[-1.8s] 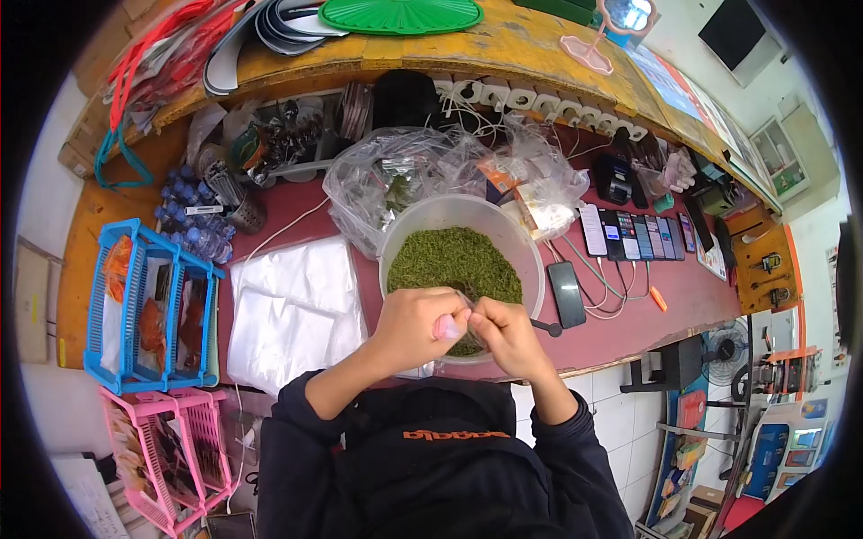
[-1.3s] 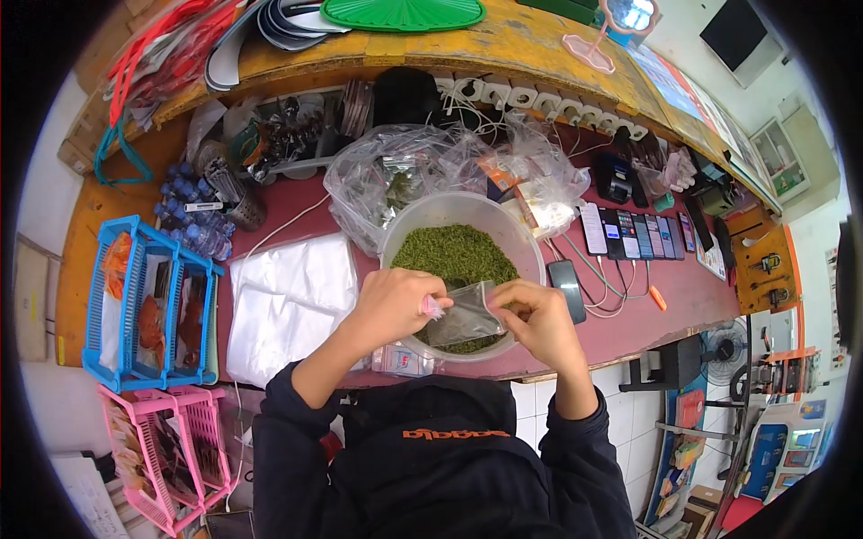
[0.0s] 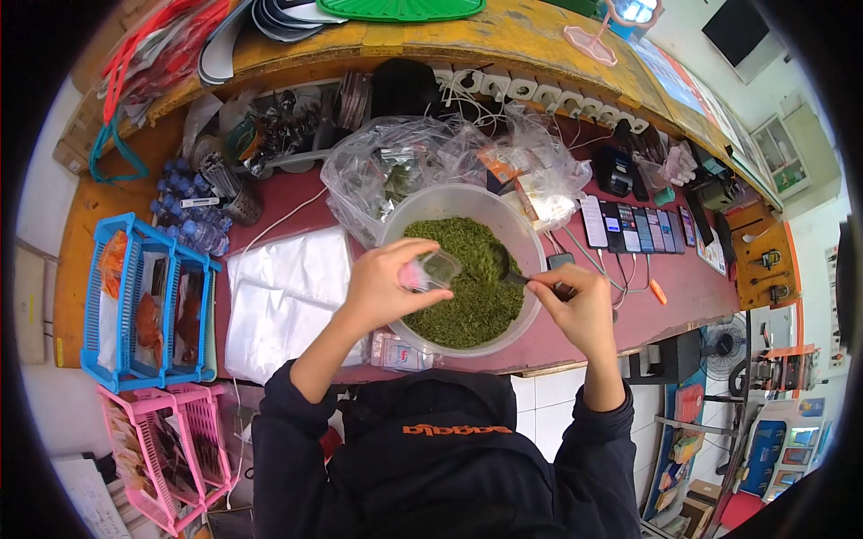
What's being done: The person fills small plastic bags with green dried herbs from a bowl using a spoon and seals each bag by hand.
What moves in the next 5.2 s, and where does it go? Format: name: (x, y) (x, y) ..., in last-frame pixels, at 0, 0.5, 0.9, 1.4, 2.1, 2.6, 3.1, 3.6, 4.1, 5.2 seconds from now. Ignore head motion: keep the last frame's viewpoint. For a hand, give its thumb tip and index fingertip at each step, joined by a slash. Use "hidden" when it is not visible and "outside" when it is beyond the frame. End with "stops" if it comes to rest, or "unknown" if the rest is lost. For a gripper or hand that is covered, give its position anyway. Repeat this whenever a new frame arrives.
black long-handled spoon: (542, 284) (550, 273) (535, 288) (514, 308) (514, 308) (514, 308) (514, 308) (508, 308) (505, 308) (514, 294)
bunch of empty pink-edged zip bags: (411, 276) (429, 274) (417, 286) (425, 301) (403, 196) (407, 276) (452, 324) (437, 303) (378, 282) (391, 265)
small clear zip bag: (438, 268) (454, 261) (456, 289) (465, 308) hidden hidden hidden hidden hidden hidden
small clear zip bag: hidden hidden hidden hidden hidden (493, 279) (471, 293) (470, 305) (415, 265) (420, 253)
left hand: (443, 296)/(434, 248) (467, 291)/(448, 245) (453, 293)/(450, 264) (461, 297)/(464, 294) (429, 180)/(428, 158) (442, 253)/(449, 255) (470, 315)/(458, 316) (451, 305)/(455, 284) (425, 288)/(415, 240) (432, 280)/(418, 227)
right hand: (533, 286)/(538, 279) (554, 284)/(562, 278) (478, 297)/(474, 286) (474, 304)/(479, 300) (488, 280)/(499, 270) (517, 261)/(519, 258) (473, 313)/(487, 322) (501, 317)/(498, 300) (484, 298)/(486, 292) (499, 294)/(498, 287)

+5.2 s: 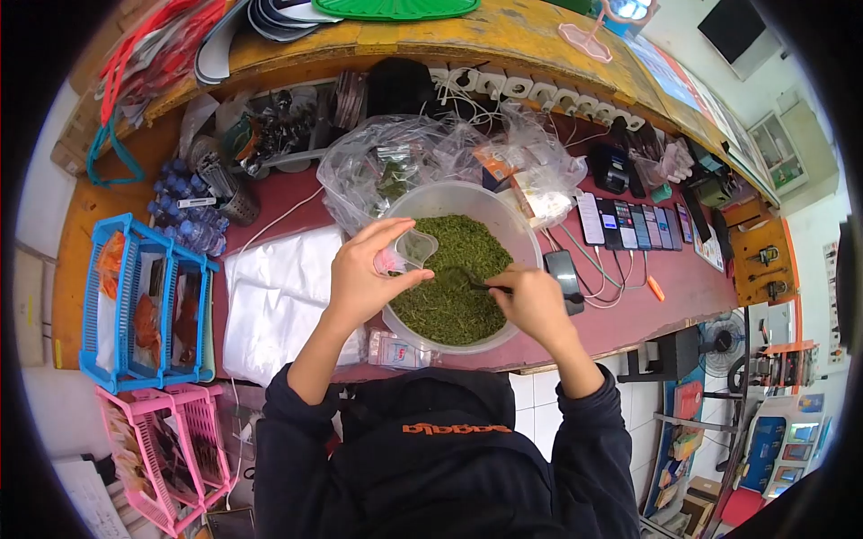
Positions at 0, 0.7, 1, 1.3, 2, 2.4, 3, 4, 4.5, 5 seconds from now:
black long-handled spoon: (510, 290) (532, 268) (531, 266) (523, 279) (506, 306) (506, 306) hidden hidden hidden (480, 285)
bunch of empty pink-edged zip bags: (387, 261) (414, 267) (433, 264) (443, 281) (429, 299) (349, 216) (445, 285) (437, 306) (447, 304) (373, 272)
small clear zip bag: (415, 249) (441, 256) (457, 254) (457, 263) (458, 308) (410, 226) hidden hidden hidden hidden
small clear zip bag: hidden hidden hidden hidden hidden hidden hidden (472, 283) (472, 291) (410, 255)
left hand: (427, 276)/(413, 223) (449, 282)/(435, 231) (469, 285)/(454, 233) (461, 283)/(441, 234) (449, 289)/(452, 280) (386, 196)/(384, 192) (470, 258)/(487, 258) (461, 296)/(446, 294) (472, 310)/(478, 267) (414, 281)/(405, 231)
right hand: (495, 290)/(494, 284) (518, 272)/(517, 258) (523, 265)/(523, 258) (477, 281)/(480, 267) (471, 293)/(477, 290) (499, 290)/(507, 288) (473, 267)/(478, 259) (491, 293)/(504, 300) (486, 294)/(493, 278) (460, 291)/(458, 289)

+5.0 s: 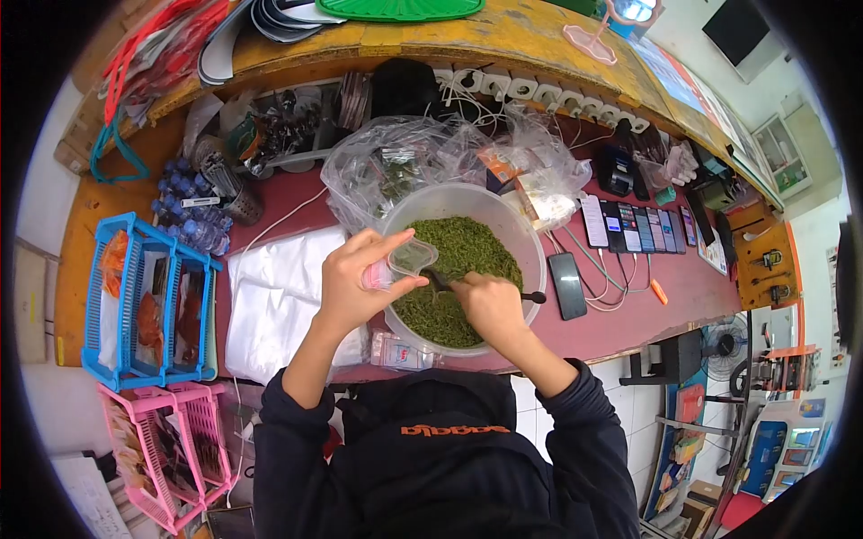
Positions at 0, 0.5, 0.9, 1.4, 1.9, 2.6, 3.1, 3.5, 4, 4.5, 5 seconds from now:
black long-handled spoon: (483, 288) (530, 281) (552, 272) hidden hidden (493, 293) (493, 293) (493, 293) (494, 290) (494, 287) (502, 301)
bunch of empty pink-edged zip bags: (376, 275) (398, 267) (440, 268) (413, 283) (431, 298) (412, 241) (404, 266) (451, 321) (434, 297) (375, 281) (370, 268)
small clear zip bag: (413, 257) (426, 256) (465, 258) (453, 288) (465, 308) hidden hidden hidden hidden hidden hidden
small clear zip bag: hidden hidden hidden hidden hidden hidden (476, 245) (471, 303) (469, 304) (411, 263) (405, 254)
left hand: (416, 284)/(408, 234) (434, 285)/(424, 233) (469, 287)/(454, 242) (443, 279)/(437, 247) (465, 292)/(467, 286) (438, 201)/(449, 192) (436, 255)/(433, 254) (469, 309)/(457, 310) (450, 307)/(448, 276) (414, 288)/(407, 240) (412, 281)/(402, 230)
right hand: (463, 294)/(460, 292) (513, 283)/(518, 273) (540, 269)/(541, 265) (471, 295)/(469, 284) (479, 294)/(483, 292) (485, 276)/(491, 259) (508, 261)/(512, 263) (467, 305)/(477, 324) (496, 313)/(495, 300) (486, 293)/(482, 283) (487, 306)/(485, 296)

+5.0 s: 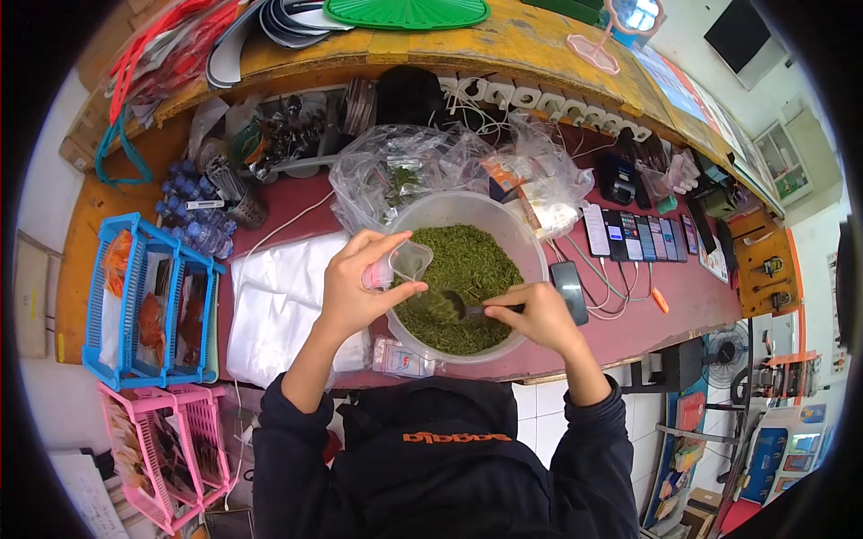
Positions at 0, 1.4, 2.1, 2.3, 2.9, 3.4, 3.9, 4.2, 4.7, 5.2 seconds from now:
black long-handled spoon: (504, 309) hidden (507, 300) (507, 300) (507, 300) (507, 300) (510, 299) (511, 299) (504, 315) (522, 304)
bunch of empty pink-edged zip bags: (375, 275) (412, 296) (369, 170) (442, 283) (406, 284) (455, 338) (460, 319) (399, 287) (379, 277) (401, 272)
small clear zip bag: (410, 261) (464, 302) hidden hidden hidden hidden hidden hidden hidden hidden
small clear zip bag: hidden hidden hidden hidden (486, 270) (465, 308) (482, 309) (432, 273) (415, 263) (428, 259)
left hand: (417, 288)/(408, 237) (447, 289)/(451, 282) (392, 161)/(387, 145) (470, 251)/(483, 244) (443, 276)/(430, 280) (469, 328)/(459, 322) (480, 324)/(483, 290) (434, 295)/(432, 251) (419, 290)/(414, 237) (438, 285)/(421, 236)
right hand: (490, 313)/(488, 303) (489, 303)/(491, 300) (495, 302)/(498, 296) (478, 279)/(487, 271) (514, 278)/(517, 278) (472, 314)/(487, 319) (494, 326)/(488, 302) (501, 307)/(496, 294) (490, 321)/(493, 314) (505, 300)/(507, 294)

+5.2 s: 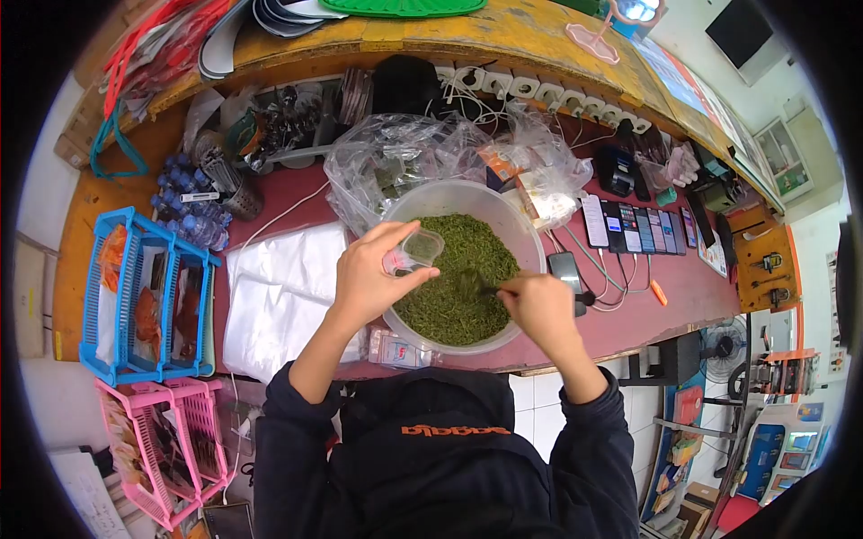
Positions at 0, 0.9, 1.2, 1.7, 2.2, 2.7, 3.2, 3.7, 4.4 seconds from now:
black long-handled spoon: (519, 294) (527, 273) (531, 311) (521, 308) (511, 306) stops
bunch of empty pink-edged zip bags: (395, 261) (429, 269) (432, 282) (405, 280) (419, 304) (377, 257) (439, 285) (437, 300) (444, 302)
small clear zip bag: (422, 248) (452, 263) (450, 260) (455, 292) (459, 311) (444, 264) hidden hidden hidden
left hand: (432, 274)/(416, 225) (465, 289)/(452, 241) (456, 284)/(436, 237) (444, 281)/(448, 270) (455, 303)/(457, 292) (415, 242)/(415, 239) (467, 254)/(485, 254) (466, 293)/(463, 290) (472, 290)/(453, 299)
right hand: (502, 290)/(504, 284) (519, 273)/(519, 266) (505, 290)/(511, 276) (485, 290)/(486, 285) (476, 304)/(478, 302) (487, 301)/(496, 306) (465, 272)/(472, 263) (470, 296)/(477, 297) (475, 290)/(485, 301)

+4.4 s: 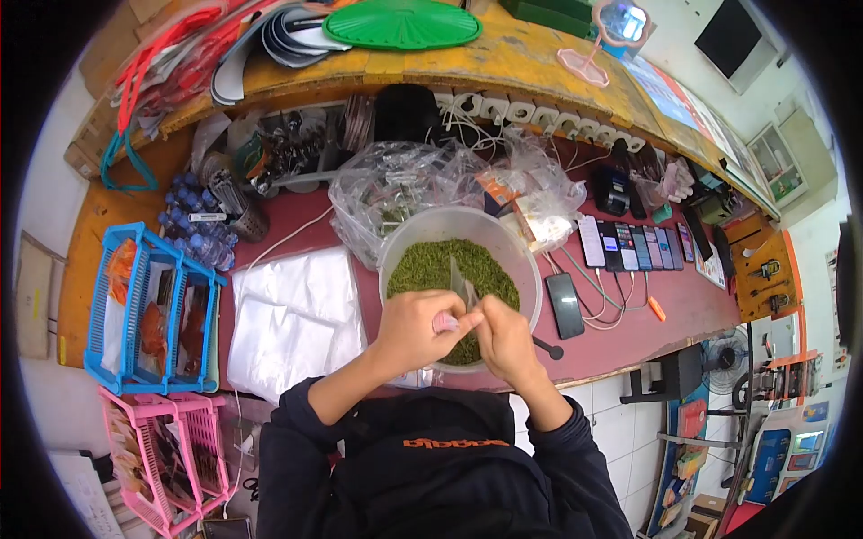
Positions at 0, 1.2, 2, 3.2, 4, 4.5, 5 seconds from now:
black long-handled spoon: (529, 337) (527, 300) (520, 309) (514, 308) (548, 303) (531, 312) (513, 322)
bunch of empty pink-edged zip bags: (444, 322) (376, 296) (393, 287) (409, 287) (418, 297) (403, 299) (415, 326)
small clear zip bag: (462, 286) (410, 279) (419, 275) (427, 271) (436, 280) (453, 309) (454, 330)
left hand: (469, 311)/(451, 319) (412, 303)/(406, 256) (427, 299)/(417, 252) (437, 292)/(416, 249) (445, 308)/(430, 262) (438, 297)/(442, 292) (448, 314)/(447, 312)
right hand: (472, 311)/(482, 321) (515, 303)/(510, 297) (499, 310)/(496, 302) (497, 306)/(498, 305) (531, 307)/(533, 299) (475, 298)/(477, 290) (465, 324)/(470, 325)

